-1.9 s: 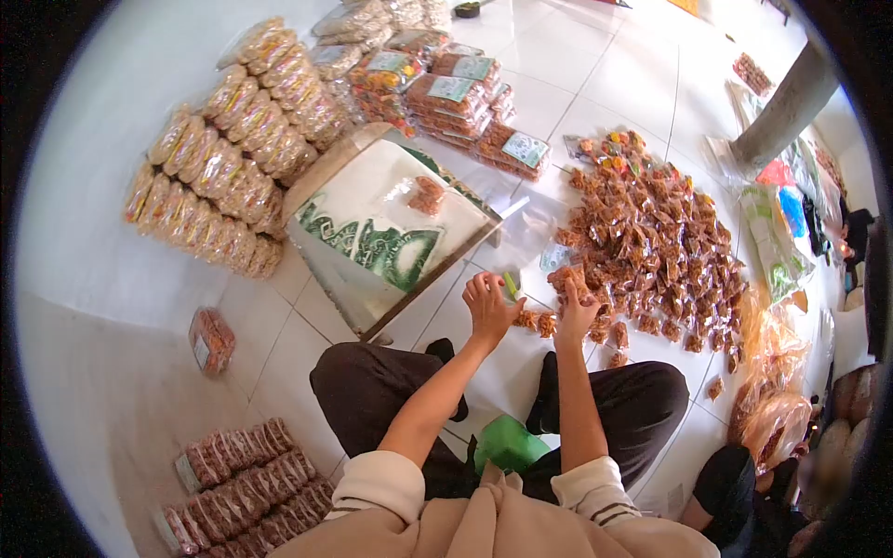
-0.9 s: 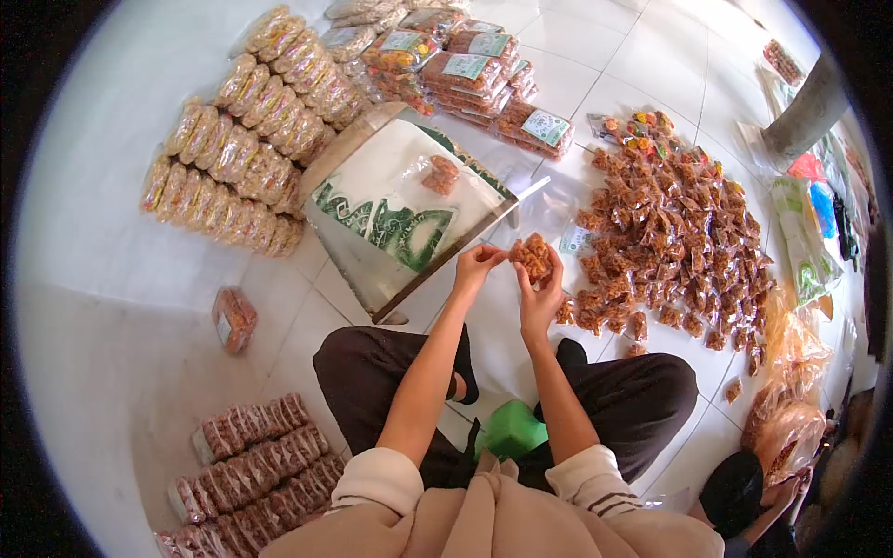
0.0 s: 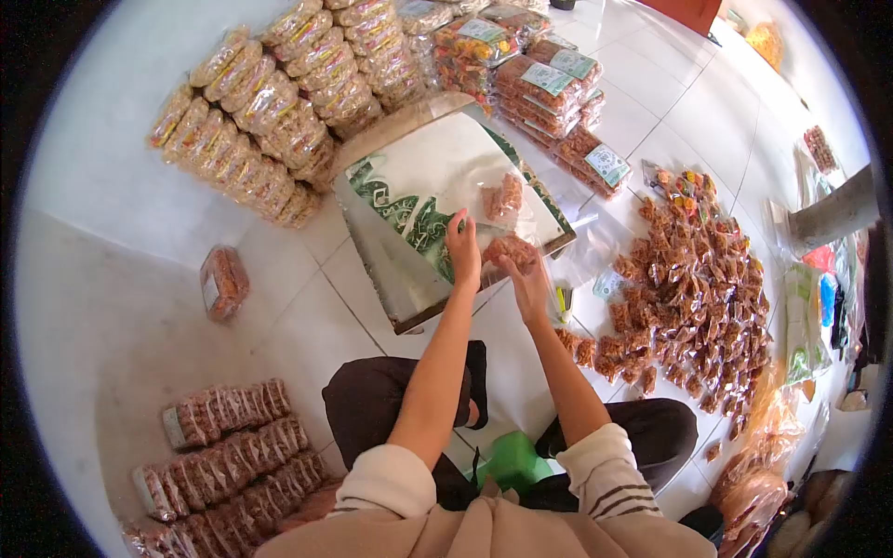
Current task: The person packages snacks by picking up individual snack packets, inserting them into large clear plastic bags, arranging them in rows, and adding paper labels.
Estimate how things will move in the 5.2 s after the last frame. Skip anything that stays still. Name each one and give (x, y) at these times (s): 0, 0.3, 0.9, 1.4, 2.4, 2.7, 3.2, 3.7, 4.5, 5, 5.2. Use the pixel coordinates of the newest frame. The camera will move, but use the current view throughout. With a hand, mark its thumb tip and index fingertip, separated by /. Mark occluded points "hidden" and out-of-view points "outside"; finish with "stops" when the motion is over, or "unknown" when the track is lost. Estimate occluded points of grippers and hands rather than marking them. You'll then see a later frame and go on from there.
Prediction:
large clear plastic bag: (505, 230) (506, 210) (509, 215) (498, 217) (501, 220) (494, 217) (491, 211) (482, 215) stops
bunch of small brown snack packets: (511, 252) (503, 222) (503, 205) (487, 206) (478, 192) (468, 183) stops
bunch of small brown snack packets: hidden hidden hidden hidden hidden hidden hidden (647, 346) (666, 281) (606, 307) (571, 332)
left hand: (473, 219)/(466, 211) (485, 200)/(477, 200) (483, 220)/(495, 228) (477, 229)/(479, 228) (478, 211)/(466, 201) (475, 210)/(463, 193) (535, 203)/(521, 178) (645, 341)/(650, 323) (658, 268)/(655, 248) (537, 319)/(522, 292) (529, 307)/(523, 294)
right hand: (504, 255)/(516, 240) (496, 230)/(505, 215) (494, 205)/(511, 196) (481, 221)/(495, 197) (485, 219)/(489, 207) (480, 223)/(478, 201) (635, 329)/(630, 314) (652, 355)/(656, 347) (662, 294)/(678, 263) (618, 318)/(619, 298) (582, 333)/(585, 319)

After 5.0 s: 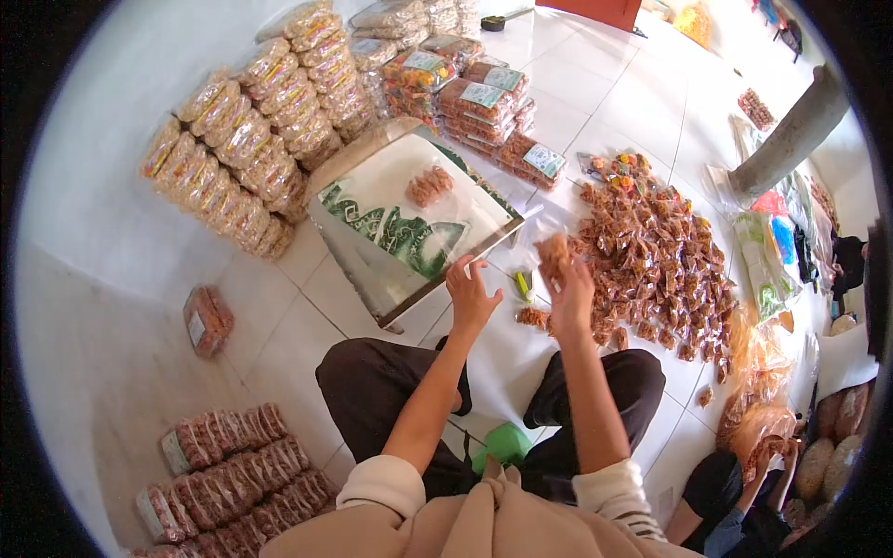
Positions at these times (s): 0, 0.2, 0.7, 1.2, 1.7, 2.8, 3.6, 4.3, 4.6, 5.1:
large clear plastic bag: (441, 216) (441, 216) (443, 218) (442, 217) (439, 216) (423, 226) (437, 231) (436, 224) stops
bunch of small brown snack packets: (554, 255) (533, 291) (494, 271) (456, 237) (436, 205) (417, 209) (426, 211) (425, 207) (426, 205) (412, 206)
left hand: (501, 287)/(483, 263) (492, 278)/(485, 267) (484, 260)/(480, 258) (466, 255)/(464, 253) (411, 190)/(404, 186) (412, 220)/(385, 208) (406, 189)/(395, 188) (398, 198)/(394, 195) (400, 197)/(393, 194) (408, 227)/(399, 226)
right hand: (565, 260)/(564, 247) (542, 289)/(543, 280) (500, 268)/(499, 260) (462, 244)/(461, 232) (438, 212)/(436, 197) (417, 219)/(415, 206) (422, 221)/(425, 213) (416, 212)/(421, 208) (419, 212)/(423, 209) (418, 227)/(422, 214)

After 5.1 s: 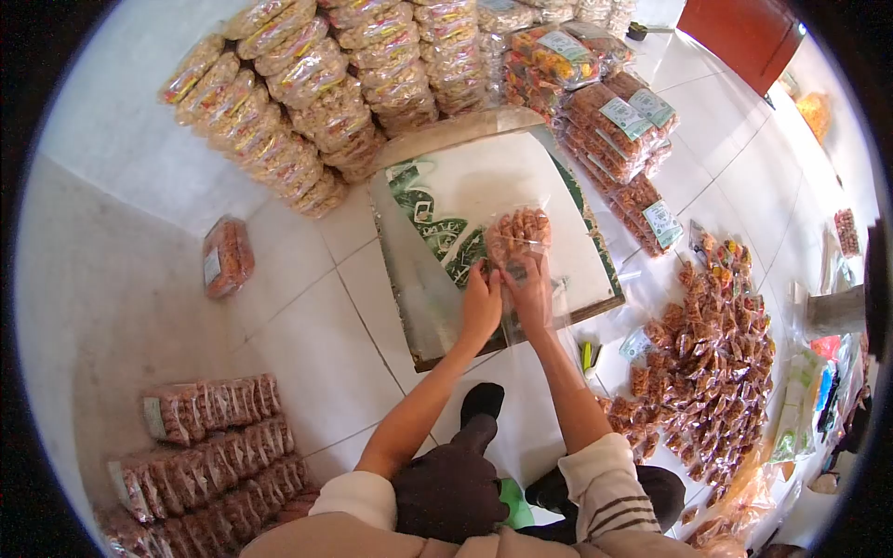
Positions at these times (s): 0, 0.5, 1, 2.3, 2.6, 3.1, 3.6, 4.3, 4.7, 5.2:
large clear plastic bag: (522, 262) (519, 260) (522, 260) (516, 271) (516, 271) (516, 271) (516, 271) (516, 271) (524, 278) (530, 290)
bunch of small brown snack packets: hidden hidden hidden (661, 432) (707, 452) (765, 510) (706, 459) (602, 410) (563, 412) (546, 349)
left hand: (492, 267)/(480, 257) (497, 284)/(482, 257) (515, 279)/(500, 243) (666, 431)/(674, 415) (711, 453)/(711, 441) (759, 533)/(779, 508) (728, 453)/(731, 425) (548, 409)/(551, 366) (552, 388)/(575, 372) (560, 400)/(576, 375)
right hand: (506, 273)/(517, 258) (500, 256)/(513, 251) (581, 421)/(581, 404) (650, 449)/(668, 444) (703, 477)/(717, 476) (753, 518)/(774, 501) (677, 483)/(730, 473) (603, 421)/(604, 418) (566, 425)/(573, 416) (543, 366)/(562, 350)

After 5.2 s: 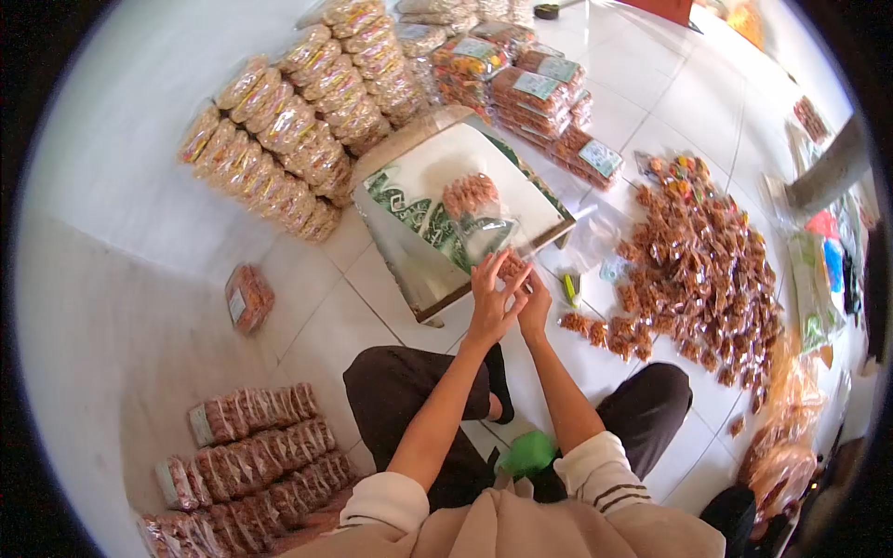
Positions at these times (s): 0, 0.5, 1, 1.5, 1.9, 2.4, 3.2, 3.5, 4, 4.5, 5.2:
bunch of small brown snack packets: (512, 269) (480, 225) (477, 215) (480, 219) stops
bunch of small brown snack packets: hidden hidden hidden hidden (651, 334) (634, 334) (697, 289) (665, 279) (600, 285) (570, 269) (558, 320)
left hand: (523, 291)/(528, 266) (463, 218)/(449, 206) (463, 219)/(456, 199) (500, 218)/(474, 197) (667, 283)/(671, 267) (627, 333)/(632, 312) (681, 280)/(681, 269) (663, 259)/(683, 267) (603, 313)/(619, 279) (569, 294)/(564, 255) (505, 314)/(498, 277)
right hand: (511, 280)/(524, 265) (469, 236)/(478, 214) (466, 220)/(469, 204) (537, 320)/(529, 316) (667, 346)/(669, 339) (639, 336)/(647, 337) (707, 296)/(712, 296) (677, 279)/(677, 264) (615, 300)/(614, 236) (577, 299)/(576, 256) (554, 326)/(567, 315)

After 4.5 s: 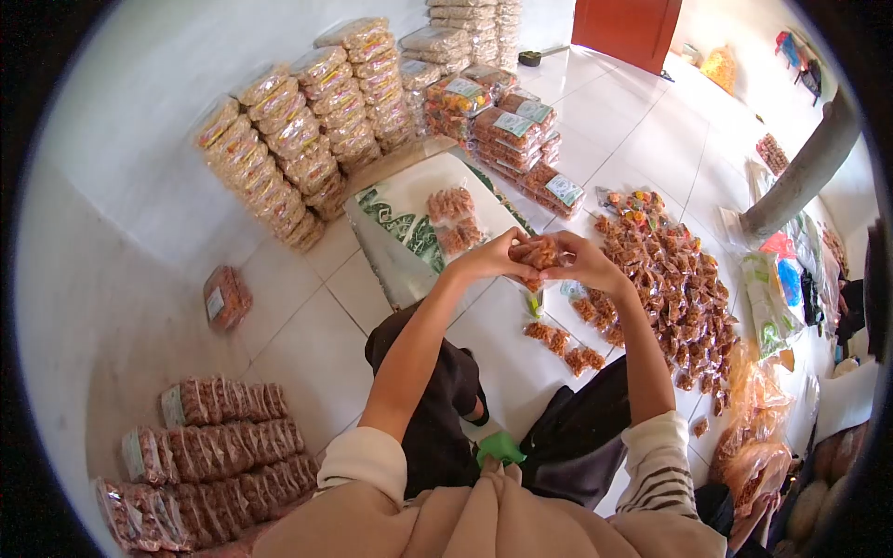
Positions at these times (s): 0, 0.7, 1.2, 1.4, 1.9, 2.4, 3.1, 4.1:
bunch of small brown snack packets: (537, 255) (525, 315) (498, 302) (502, 293) (482, 259) (466, 237) (474, 243) (466, 224)
left hand: (537, 273)/(532, 247) (478, 312)/(474, 276) (481, 284)/(483, 264) (483, 280)/(485, 260) (449, 247)/(435, 239) (445, 236)/(440, 235) (450, 229)/(449, 235) (447, 254)/(444, 258)
right hand: (543, 275)/(542, 246) (522, 318)/(533, 311) (503, 305)/(502, 301) (497, 294)/(502, 290) (485, 259)/(485, 253) (464, 237)/(464, 232) (456, 247)/(462, 230) (473, 254)/(477, 245)

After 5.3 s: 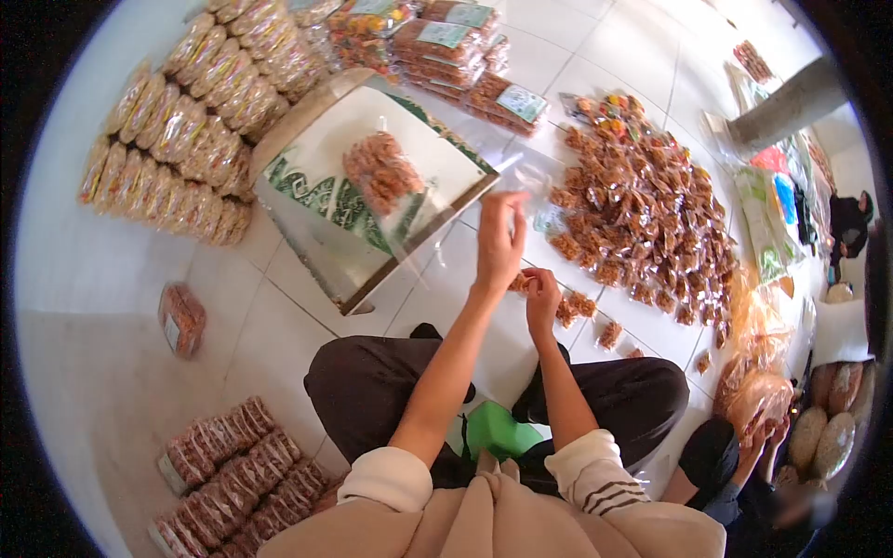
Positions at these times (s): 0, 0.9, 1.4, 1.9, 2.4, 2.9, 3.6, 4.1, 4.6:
small brown snack packets: (522, 282) (535, 246) (510, 278) (463, 272) (435, 215) (427, 202) (433, 210) (416, 179) (417, 181)
left hand: (520, 213)/(521, 197) (527, 234)/(532, 236) (450, 286)/(421, 242) (441, 258)/(447, 235) (384, 205)/(371, 186) (393, 174)/(395, 173) (391, 167)/(393, 154) (389, 162)/(392, 152) (387, 161)/(391, 153)
right hand: (532, 277)/(527, 272) (547, 249)/(563, 237) (512, 288)/(514, 275) (463, 283)/(460, 274) (424, 227)/(430, 208) (423, 212)/(424, 192) (433, 217)/(430, 196) (421, 186)/(413, 160) (416, 176)/(408, 155)

